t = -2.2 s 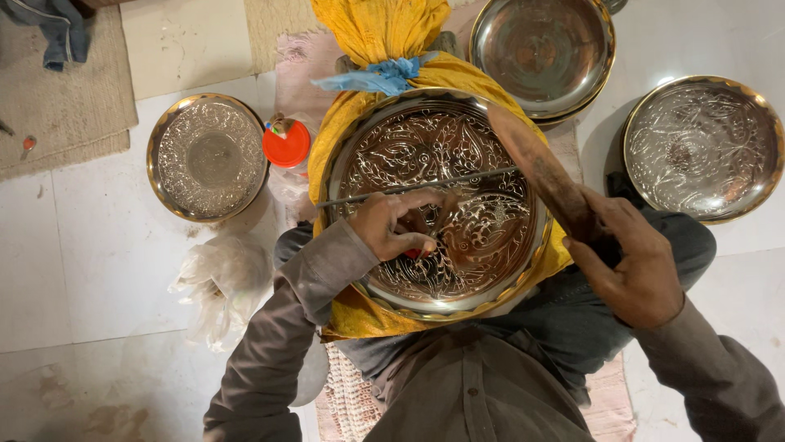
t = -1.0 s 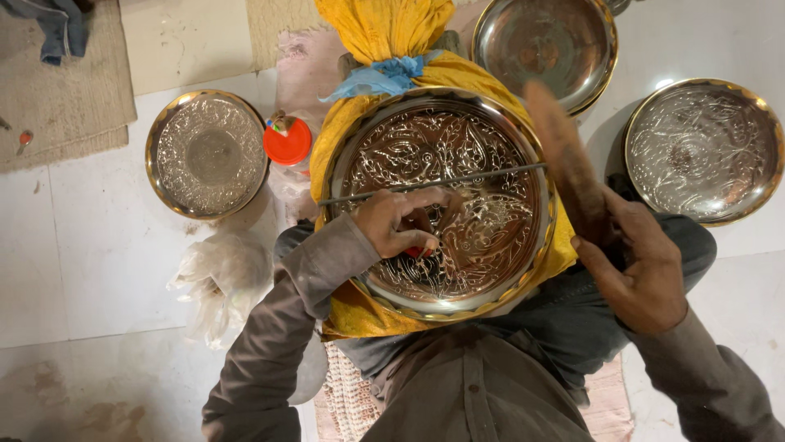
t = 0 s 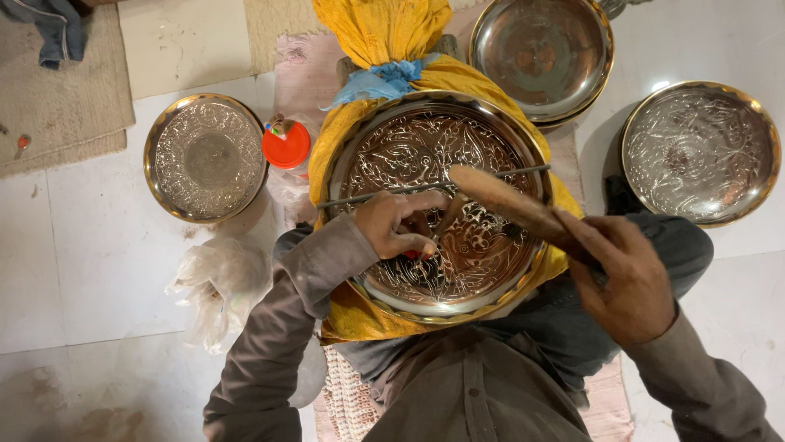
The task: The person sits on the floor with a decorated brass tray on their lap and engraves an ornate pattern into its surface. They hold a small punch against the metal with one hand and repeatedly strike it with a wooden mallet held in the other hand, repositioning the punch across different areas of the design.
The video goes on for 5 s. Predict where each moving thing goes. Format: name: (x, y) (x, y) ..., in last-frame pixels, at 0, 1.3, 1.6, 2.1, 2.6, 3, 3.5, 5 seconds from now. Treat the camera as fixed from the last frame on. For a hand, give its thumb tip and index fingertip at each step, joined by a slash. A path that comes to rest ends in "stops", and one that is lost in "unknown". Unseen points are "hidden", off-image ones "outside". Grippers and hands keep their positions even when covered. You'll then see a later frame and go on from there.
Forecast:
wooden mallet: (525, 211) (533, 212) (538, 209) (533, 202) (529, 203) (568, 174) (563, 185) (522, 201)
right hand: (568, 261)/(560, 213) (570, 266)/(569, 213) (568, 266)/(574, 212) (564, 261)/(570, 206) (561, 255)/(556, 204) (570, 248)/(589, 188) (566, 248)/(583, 194) (573, 246)/(564, 198)

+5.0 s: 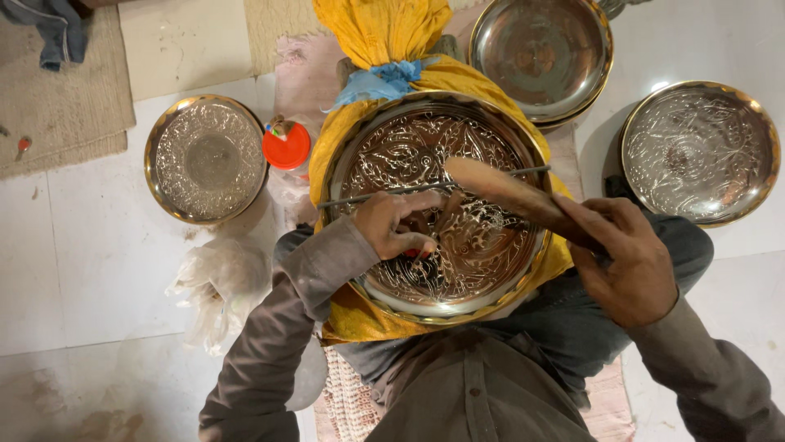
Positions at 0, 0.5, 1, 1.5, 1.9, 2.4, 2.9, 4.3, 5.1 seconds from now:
wooden mallet: (522, 201) (554, 169) (540, 166) (543, 164) (502, 190) (508, 189) (500, 190) (529, 159) (541, 146)
right hand: (573, 246)/(564, 198) (567, 237)/(581, 181) (555, 228)/(567, 171) (555, 231)/(567, 180) (561, 236)/(543, 187) (566, 234)/(551, 184) (560, 234)/(542, 186) (556, 214)/(561, 160) (557, 211)/(570, 153)

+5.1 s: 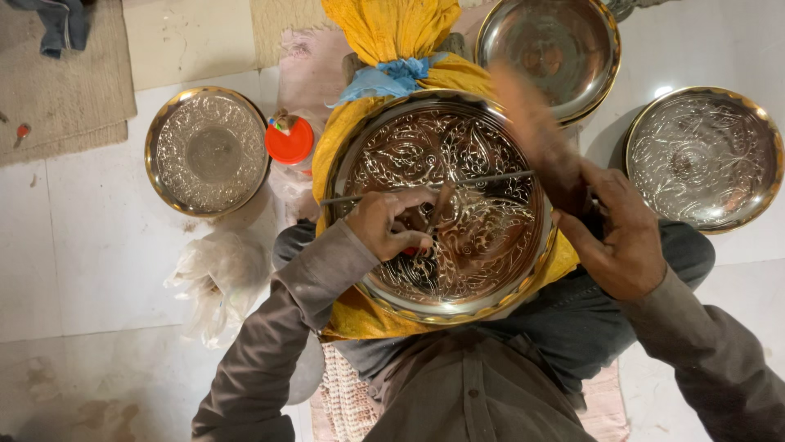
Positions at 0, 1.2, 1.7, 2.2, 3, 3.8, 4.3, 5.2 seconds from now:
wooden mallet: (546, 147) (528, 156) (505, 172) (508, 164) (543, 133) (514, 230) (516, 222) (533, 231)
small engraving punch: (439, 207) (437, 209) (435, 206) (434, 206) (430, 209) (384, 188) (366, 215) (395, 206)
left hand: (434, 245)/(441, 199) (426, 242)/(434, 198) (425, 241)/(429, 197) (424, 242)/(430, 196) (426, 243)/(435, 193) (404, 223)/(390, 176) (388, 247)/(366, 201) (414, 241)/(406, 201)
right hand: (559, 213)/(575, 156) (564, 214)/(568, 159) (558, 217)/(546, 165) (563, 211)/(554, 158) (552, 208)/(572, 145) (584, 273)/(560, 224) (578, 266)/(566, 221) (578, 277)/(582, 224)

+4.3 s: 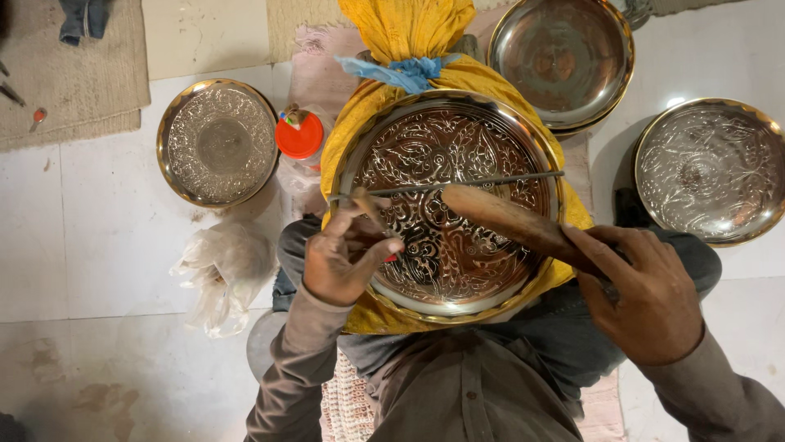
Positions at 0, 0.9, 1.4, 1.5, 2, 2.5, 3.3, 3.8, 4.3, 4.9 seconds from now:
wooden mallet: (521, 226) (538, 236) (618, 206) (608, 214) (577, 209) (597, 177) (581, 211) (618, 210) (563, 207) (508, 172)
small engraving punch: (372, 212) (401, 205) (342, 177) (332, 179) (350, 172) (369, 201) (392, 199) (360, 192) (351, 190) (389, 184)
left hand: (392, 245)/(372, 199) (418, 241)/(412, 200) (376, 205)/(351, 162) (365, 205)/(337, 163) (374, 196)/(353, 159) (387, 225)/(361, 191) (407, 228)/(395, 201) (384, 221)/(368, 187) (377, 218)/(355, 188) (402, 214)/(387, 182)
right hand: (582, 273)/(571, 228) (581, 284)/(587, 231) (598, 269)/(620, 227) (587, 267)/(605, 232) (543, 252)/(564, 230) (552, 220)/(586, 201) (539, 253)/(566, 227) (589, 259)/(620, 231) (570, 259)/(595, 215) (561, 214)/(548, 158)

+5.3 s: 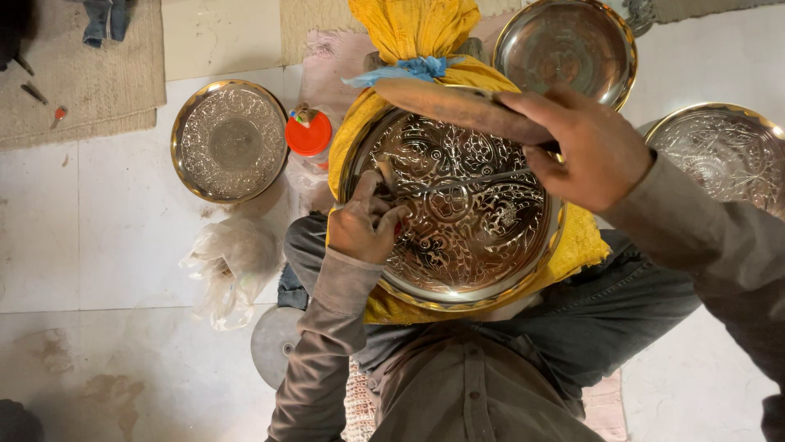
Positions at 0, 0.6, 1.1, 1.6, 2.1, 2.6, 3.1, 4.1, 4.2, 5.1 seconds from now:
wooden mallet: (464, 110) (437, 126) (445, 133) (450, 117) (451, 118) (449, 146) (459, 151) (474, 122) (466, 151) (464, 154)
small engraving punch: (389, 182) (390, 178) (392, 179) (393, 184) (398, 197) (400, 201) (400, 196) stops
left hand: (404, 209)/(384, 181) (400, 209)/(390, 182) (395, 210)/(389, 181) (396, 210)/(391, 174) (399, 225)/(394, 193) (406, 228)/(398, 207) (408, 224)/(396, 190) stops
right hand: (529, 157)/(505, 95) (506, 138)/(460, 100) (521, 143)/(470, 108) (519, 152)/(488, 97) (517, 163)/(493, 96) (529, 167)/(488, 125) (539, 168)/(494, 124) (533, 170)/(512, 114) (542, 171)/(503, 126) (534, 171)/(500, 130)

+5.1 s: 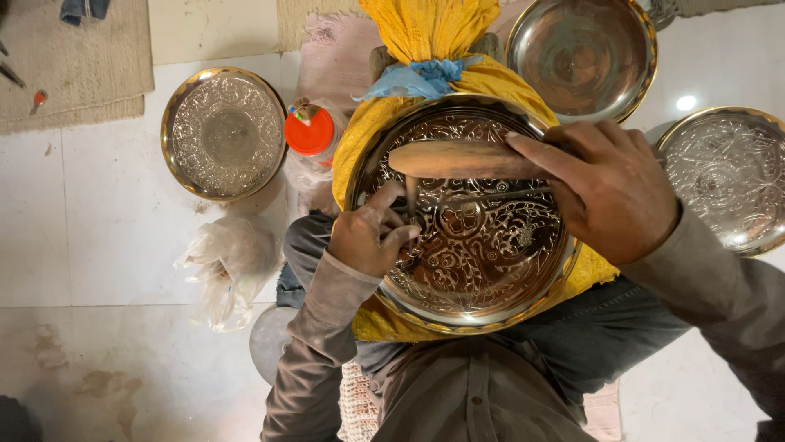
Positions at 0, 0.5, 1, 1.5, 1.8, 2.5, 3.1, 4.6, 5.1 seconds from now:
wooden mallet: (476, 161) (478, 159) (479, 156) (481, 154) (482, 144) (484, 152) (525, 106) (483, 142) (476, 138)
left hand: (417, 230)/(403, 199) (417, 228)/(410, 188) (416, 226)/(407, 191) (414, 229)/(408, 188) (414, 229)/(410, 185) (415, 227)/(410, 188) (415, 224)/(411, 183) (421, 220)/(408, 176) (419, 224)/(409, 184)
right hand: (549, 181)/(516, 137) (554, 183)/(517, 140) (558, 183)/(526, 134) (559, 180)/(527, 134) (548, 184)/(531, 127) (557, 185)/(533, 131) (548, 181)/(554, 111) (546, 186)/(526, 129) (540, 180)/(517, 123)

